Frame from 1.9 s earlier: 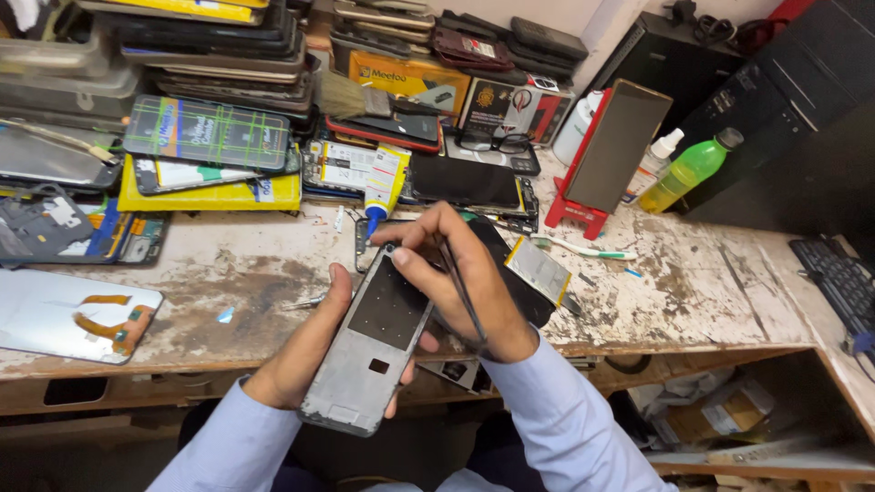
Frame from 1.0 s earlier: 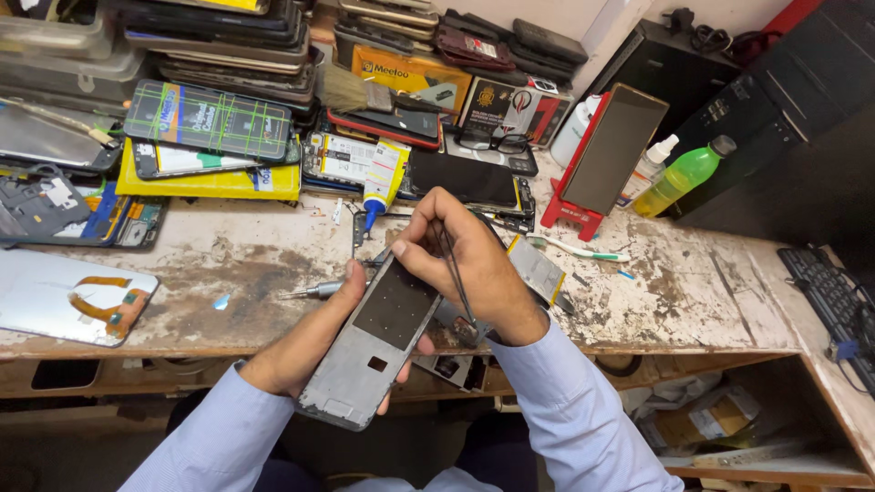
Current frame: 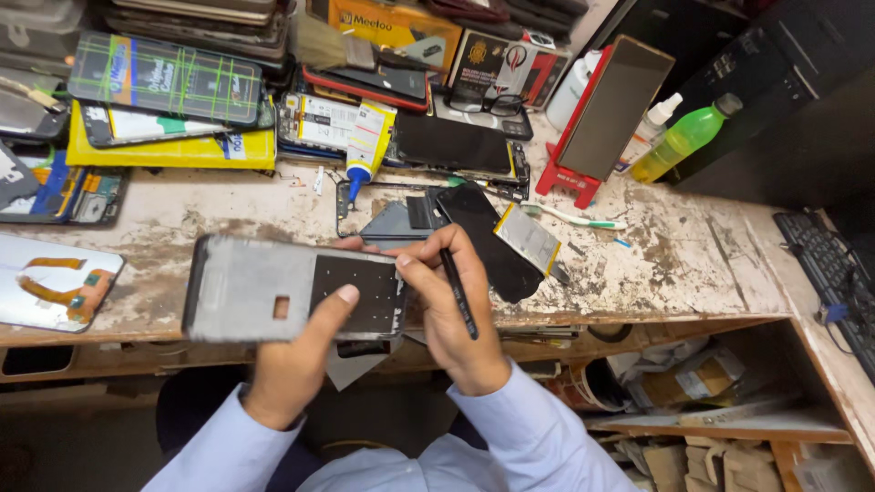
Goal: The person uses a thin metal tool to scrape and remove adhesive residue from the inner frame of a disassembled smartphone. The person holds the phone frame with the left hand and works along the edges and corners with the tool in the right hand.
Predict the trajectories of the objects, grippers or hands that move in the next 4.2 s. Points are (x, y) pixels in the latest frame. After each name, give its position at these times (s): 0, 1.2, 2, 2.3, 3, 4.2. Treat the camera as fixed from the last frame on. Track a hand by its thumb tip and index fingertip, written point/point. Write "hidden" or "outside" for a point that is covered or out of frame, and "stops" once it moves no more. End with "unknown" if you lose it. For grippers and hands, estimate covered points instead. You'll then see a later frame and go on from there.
gray smartphone inner frame with black panel: (297, 291) (301, 275) (310, 280) (312, 283) (312, 278) (319, 282)
thin black metal tweezers: (455, 284) (451, 307) (440, 311) (445, 306) (452, 305) (398, 352)
left hand: (356, 296)/(354, 244) (339, 296)/(360, 273) (343, 299)/(361, 280) (342, 300)/(360, 280) (342, 298)/(359, 281) (352, 305)/(364, 290)
right hand: (406, 260)/(424, 257) (398, 296)/(419, 284) (385, 286)/(413, 286) (381, 281)/(416, 285) (392, 287)/(416, 284) (376, 308)/(372, 293)

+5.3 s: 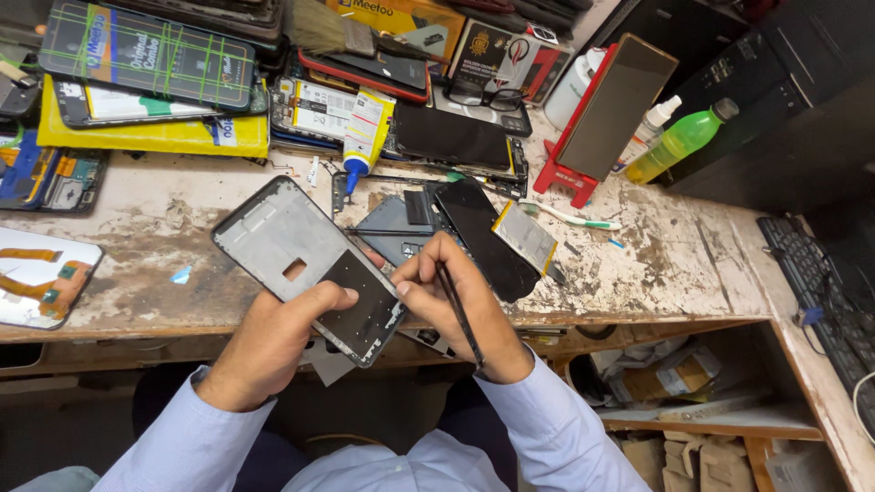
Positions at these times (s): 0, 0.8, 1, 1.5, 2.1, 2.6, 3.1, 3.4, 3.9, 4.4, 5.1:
gray smartphone inner frame with black panel: (309, 271) (304, 274) (301, 273) (306, 271) (308, 268) (291, 270) (304, 269) (307, 270) (239, 401) (224, 303) (241, 270)
thin black metal tweezers: (458, 313) (446, 318) (449, 319) (455, 311) (456, 308) (427, 341) (447, 309) (458, 326) (495, 345) (487, 316) (426, 311)
left hand: (344, 294)/(368, 268) (341, 298)/(363, 273) (339, 299)/(364, 274) (340, 300)/(365, 266) (347, 296)/(367, 264) (333, 292)/(357, 259) (345, 295)/(364, 265) (352, 303)/(366, 276) (368, 354)/(392, 330) (287, 313)/(303, 258) (269, 261)/(314, 249)
right hand: (401, 284)/(426, 276) (384, 280)/(416, 276) (394, 290)/(418, 282) (398, 285)/(423, 277) (391, 268)/(419, 267) (380, 280)/(414, 281) (385, 265)/(421, 268) (393, 288)/(425, 279) (449, 278)/(466, 271) (437, 268)/(431, 260) (371, 284)/(381, 272)

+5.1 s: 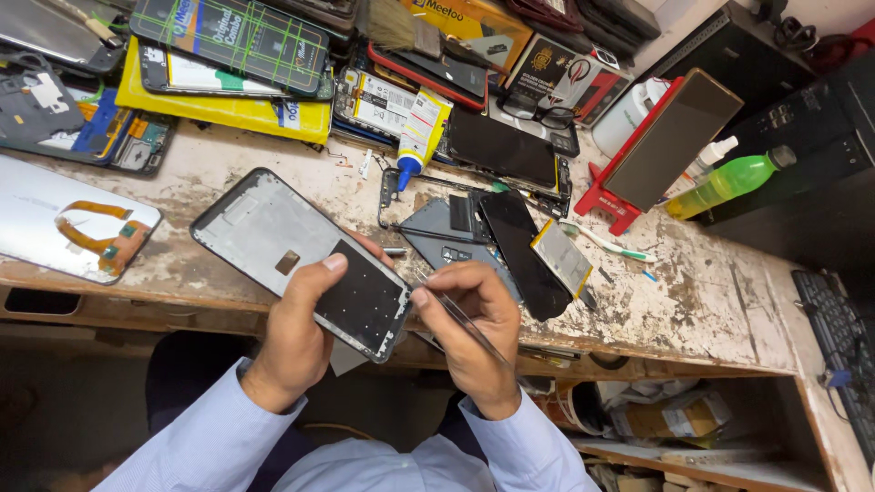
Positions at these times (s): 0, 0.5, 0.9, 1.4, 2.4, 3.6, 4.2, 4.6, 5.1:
gray smartphone inner frame with black panel: (302, 264) (311, 267) (311, 266) (308, 267) (309, 270) (317, 270) (320, 273) (326, 279) (313, 274)
thin black metal tweezers: (473, 332) (485, 329) (483, 330) (456, 342) (457, 349) (453, 346) (462, 312) (463, 295) (457, 328)
left hand: (331, 259)/(372, 252) (326, 250)/(371, 248) (327, 250)/(372, 250) (327, 257)/(368, 250) (330, 258)/(369, 253) (339, 264)/(373, 256) (341, 265)/(381, 258) (350, 276)/(386, 268) (337, 269)/(372, 259)
right hand: (422, 296)/(434, 285) (428, 298)/(448, 287) (424, 299)/(445, 289) (416, 309)/(419, 294) (411, 314)/(410, 304) (410, 310)/(410, 301) (410, 290)/(411, 279) (397, 284)/(418, 274) (401, 290)/(422, 284)

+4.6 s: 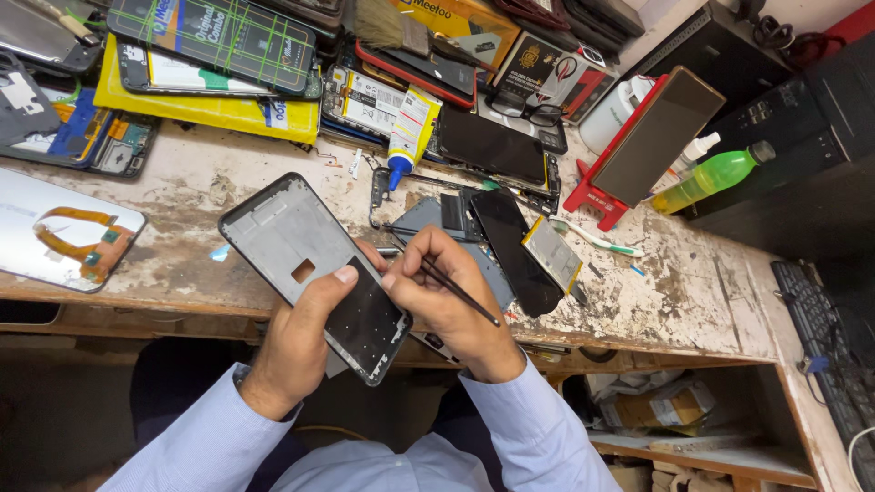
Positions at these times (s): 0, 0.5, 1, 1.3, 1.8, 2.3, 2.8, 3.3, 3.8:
gray smartphone inner frame with black panel: (316, 277) (302, 272) (287, 271) (298, 289) (402, 342) (403, 379) (407, 326) (401, 333) (412, 319)
thin black metal tweezers: (454, 290) (449, 323) (398, 350) (474, 327) (581, 365) (595, 390) (559, 361) (561, 365) (564, 357)
left hand: (340, 273)/(376, 265) (326, 267)/(362, 256) (301, 263)/(353, 250) (338, 303)/(359, 247) (389, 484)/(369, 288) (369, 439)/(336, 289) (410, 309)/(383, 245) (390, 283)/(388, 276) (309, 261)/(335, 249)
right hand: (388, 281)/(409, 270) (393, 286)/(413, 280) (386, 316)/(379, 310) (417, 312)/(441, 295) (518, 338)/(546, 326) (529, 376)/(560, 357) (503, 334)/(531, 329) (506, 333)/(533, 331) (509, 323)/(536, 320)

